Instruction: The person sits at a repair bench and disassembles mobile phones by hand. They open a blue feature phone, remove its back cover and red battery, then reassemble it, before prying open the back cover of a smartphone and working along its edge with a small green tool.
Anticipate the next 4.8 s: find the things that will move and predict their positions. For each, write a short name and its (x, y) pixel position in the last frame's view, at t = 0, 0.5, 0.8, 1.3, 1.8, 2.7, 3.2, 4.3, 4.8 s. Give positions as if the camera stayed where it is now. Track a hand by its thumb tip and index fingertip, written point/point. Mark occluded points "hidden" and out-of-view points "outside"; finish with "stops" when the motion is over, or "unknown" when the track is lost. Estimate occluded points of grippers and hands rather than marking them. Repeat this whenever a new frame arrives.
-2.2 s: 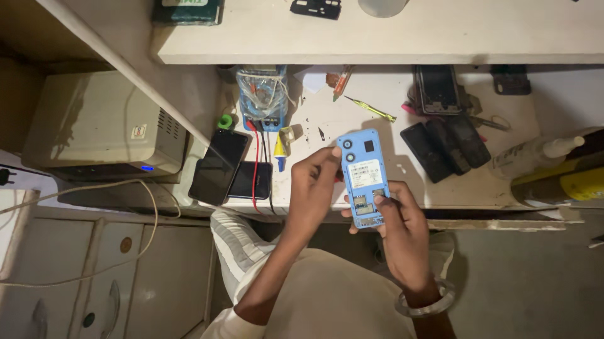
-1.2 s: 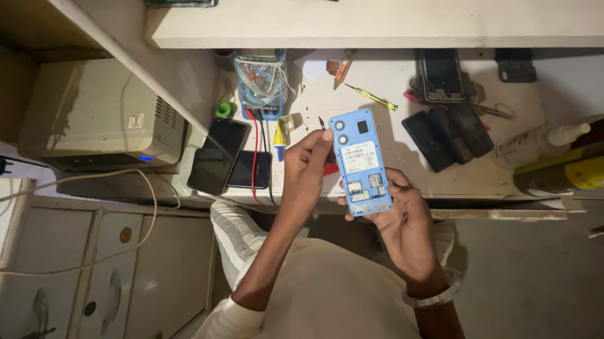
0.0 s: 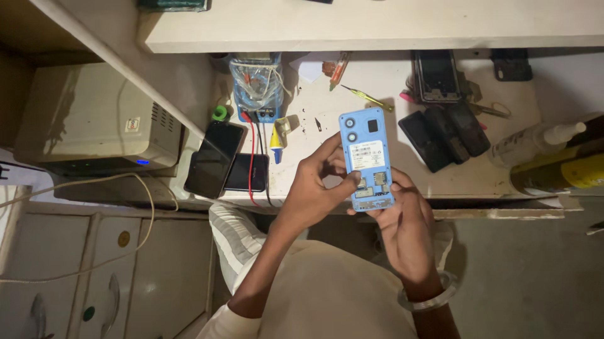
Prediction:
left hand: (358, 176)/(353, 130) (356, 165)/(342, 121) (359, 166)/(357, 152) (346, 161)/(350, 151) (347, 163)/(353, 153) (347, 157)/(353, 159) (342, 148)/(347, 163) (346, 164)/(353, 167) (346, 168)/(350, 171)
right hand: (399, 184)/(374, 165) (394, 183)/(379, 160) (362, 191)/(375, 160) (355, 189)/(385, 155) (357, 192)/(385, 156) (351, 196)/(380, 162) (348, 194)/(380, 161) (350, 196)/(386, 167) (345, 199)/(375, 170)

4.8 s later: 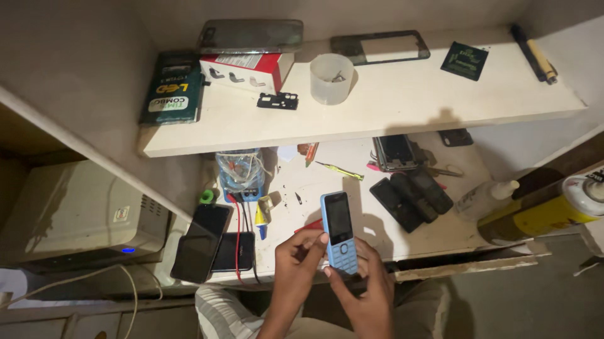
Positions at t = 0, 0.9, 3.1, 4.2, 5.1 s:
blue feature phone: (339, 234) (341, 231) (341, 223) (298, 253) (289, 253)
red phone battery: (310, 228) (310, 228) (310, 228) (310, 228) (330, 213)
left hand: (325, 238)/(330, 240) (330, 244)/(333, 237) (325, 226)/(330, 234) (297, 236)/(311, 238) (264, 230)/(299, 218)
right hand: (329, 270)/(352, 237) (331, 268)/(356, 236) (329, 251)/(338, 223) (331, 237)/(358, 211) (341, 223)/(339, 212)

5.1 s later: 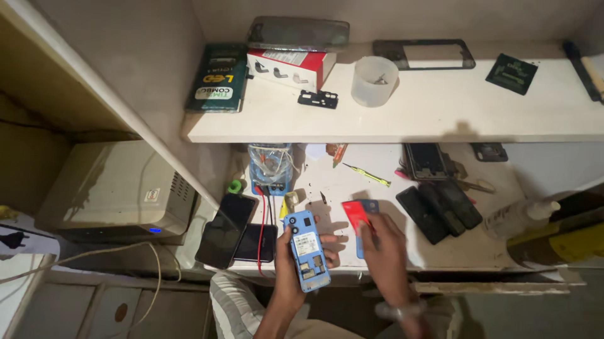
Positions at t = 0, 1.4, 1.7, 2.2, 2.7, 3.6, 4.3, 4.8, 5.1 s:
blue feature phone: (307, 251) (327, 249) (332, 255) (338, 260) (338, 264) (342, 265) (342, 268) (332, 270) (325, 263)
red phone battery: (357, 217) (367, 275) (361, 275) (352, 281) (355, 266) (343, 274) (341, 277) (332, 280) (327, 270)
left hand: (285, 226)/(319, 218) (304, 223)/(344, 218) (314, 227)/(351, 238) (328, 233)/(351, 239) (324, 234)/(351, 243) (324, 234)/(351, 244) (325, 236)/(351, 245) (335, 252)/(343, 250) (330, 248)/(337, 247)
right hand: (361, 228)/(360, 216) (377, 266)/(374, 257) (365, 270)/(367, 244) (358, 278)/(361, 264) (370, 265)/(367, 255) (355, 271)/(354, 247) (356, 289)/(352, 250) (358, 291)/(348, 265) (351, 241)/(375, 221)

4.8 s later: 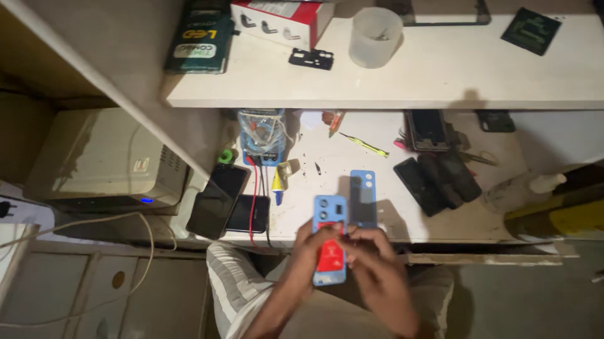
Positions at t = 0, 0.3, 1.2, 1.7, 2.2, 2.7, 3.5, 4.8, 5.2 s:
blue feature phone: (330, 239) (323, 232) (329, 235) (337, 239) (341, 241) (359, 251) (385, 229) (446, 173) (445, 171)
blue phone back cover: (363, 199) (362, 196) (347, 233) (340, 239) (342, 241) (360, 251) (388, 228) hidden hidden
left hand: (333, 222)/(341, 220) (328, 217)/(335, 217) (346, 223)/(349, 221) (348, 227)/(353, 215) (354, 235)/(365, 218) (364, 252)/(371, 232) (358, 248)/(365, 247) (355, 238)/(364, 235) (352, 239)/(362, 237)
right hand: (355, 259)/(347, 235) (350, 211)/(375, 192) (358, 243)/(363, 229) (351, 249)/(358, 230) (364, 240)/(372, 224) (379, 218)/(378, 217) (397, 233)/(394, 220) (427, 189)/(450, 179) (425, 189)/(456, 158)

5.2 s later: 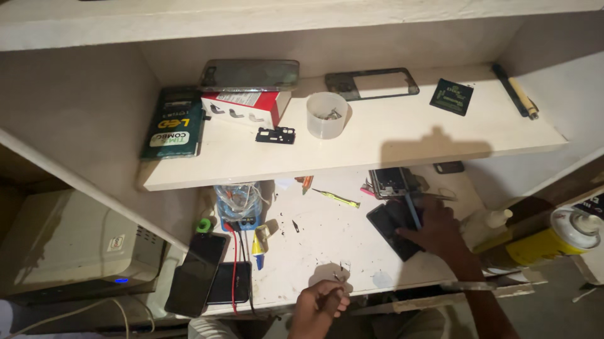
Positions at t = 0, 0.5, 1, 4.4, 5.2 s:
blue feature phone: (413, 213) (404, 211) (384, 223) (486, 91) (486, 91)
bunch of black feature phones: (402, 224) (400, 225) (388, 221) (482, 110) (482, 110)
black smartphone with loose screen: (196, 275) (196, 275) (196, 275) (196, 275) (199, 262)
left hand: (337, 292)/(346, 288) (339, 291)/(346, 290) (338, 291)/(346, 290) (321, 273)/(321, 258) (222, 263)/(190, 242)
right hand: (398, 232)/(421, 199) (396, 223)/(411, 191) (375, 236)/(390, 194) unknown

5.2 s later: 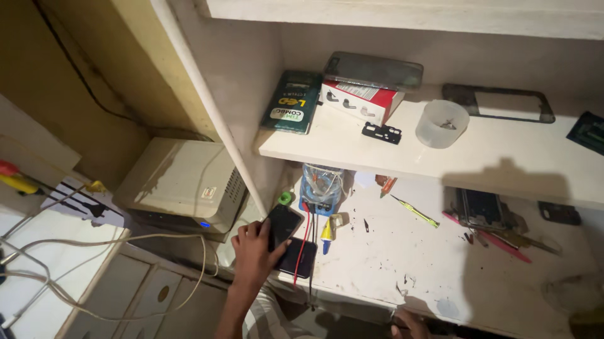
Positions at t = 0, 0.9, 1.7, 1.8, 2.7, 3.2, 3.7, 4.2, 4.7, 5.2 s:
black smartphone with loose screen: (277, 233) (362, 293) (390, 308) (386, 310) (393, 312) (400, 312) (398, 310) (402, 312) (410, 313) (409, 313)
left hand: (291, 241)/(269, 213) (360, 285)/(358, 256) outside/(380, 292) outside/(380, 293) outside/(391, 299) outside/(389, 299) outside/(369, 298) outside/(371, 295) outside/(385, 307) outside/(378, 308)
right hand: (382, 301)/(391, 283) (376, 304)/(373, 274) (425, 319)/(402, 295) (421, 321)/(398, 296) (427, 326)/(406, 299) (434, 325)/(406, 297) (431, 318)/(413, 281) (436, 315)/(416, 280) (441, 318)/(421, 281) (441, 317)/(425, 276)

